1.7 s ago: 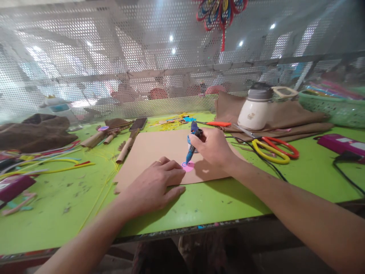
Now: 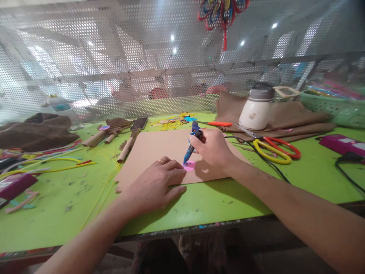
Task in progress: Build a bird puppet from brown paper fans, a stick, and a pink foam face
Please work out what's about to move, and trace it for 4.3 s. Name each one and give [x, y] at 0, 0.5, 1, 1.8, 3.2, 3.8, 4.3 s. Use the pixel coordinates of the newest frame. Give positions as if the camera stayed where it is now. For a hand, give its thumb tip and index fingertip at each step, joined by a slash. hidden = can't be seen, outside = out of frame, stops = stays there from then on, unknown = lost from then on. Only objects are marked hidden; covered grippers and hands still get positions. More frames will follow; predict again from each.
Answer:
black pen with blue paint-coated tip: [192, 148] [192, 148] [194, 145] [193, 148] [201, 132] [206, 129] [193, 147]
left hand: [186, 187]/[184, 186] [186, 188]/[183, 187] [186, 188]/[183, 187] [186, 187]/[182, 186] [190, 195]/[186, 183] stops
right hand: [191, 137]/[197, 149] [191, 137]/[197, 147] [192, 136]/[198, 145] [191, 139]/[201, 147] [197, 127]/[202, 135] [209, 115]/[212, 127] [191, 135]/[195, 143]

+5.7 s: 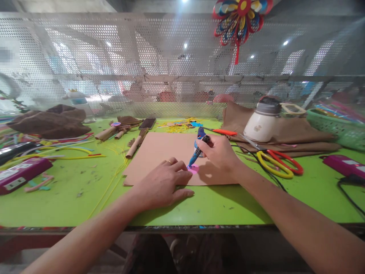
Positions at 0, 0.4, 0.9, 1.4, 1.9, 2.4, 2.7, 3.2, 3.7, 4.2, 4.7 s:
black pen with blue paint-coated tip: [198, 151] [198, 152] [199, 151] [202, 148] [220, 128] [210, 133] [209, 134] [213, 141] [203, 148] stops
right hand: [197, 141]/[202, 150] [198, 141]/[203, 151] [199, 140]/[202, 148] [202, 137]/[206, 146] [226, 116]/[225, 127] [209, 126]/[213, 136] [207, 127]/[211, 136] [215, 128]/[219, 139] [203, 138]/[209, 148] [200, 139]/[204, 148] [200, 140]/[203, 148]

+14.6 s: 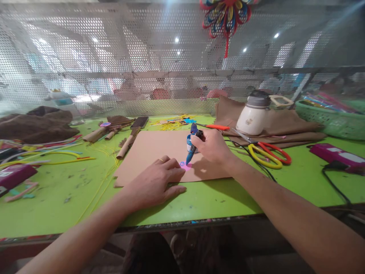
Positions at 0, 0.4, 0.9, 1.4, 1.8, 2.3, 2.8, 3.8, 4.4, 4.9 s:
black pen with blue paint-coated tip: [193, 148] [195, 146] [194, 148] [195, 146] [196, 146] [195, 147] [196, 145] [196, 145] [209, 121] [198, 132]
left hand: [186, 189]/[186, 180] [186, 189]/[186, 179] [186, 189]/[182, 183] [187, 189]/[183, 182] [186, 189]/[185, 181] [187, 189]/[187, 180] [186, 189]/[182, 183] [186, 189]/[184, 182] [185, 190]/[183, 183] [185, 191]/[178, 185]
right hand: [192, 138]/[193, 144] [194, 136]/[195, 143] [193, 138]/[193, 143] [195, 136]/[196, 143] [196, 136]/[196, 143] [194, 137]/[194, 143] [195, 135]/[197, 142] [195, 136]/[197, 143] [217, 111]/[215, 123] [196, 126]/[200, 135]

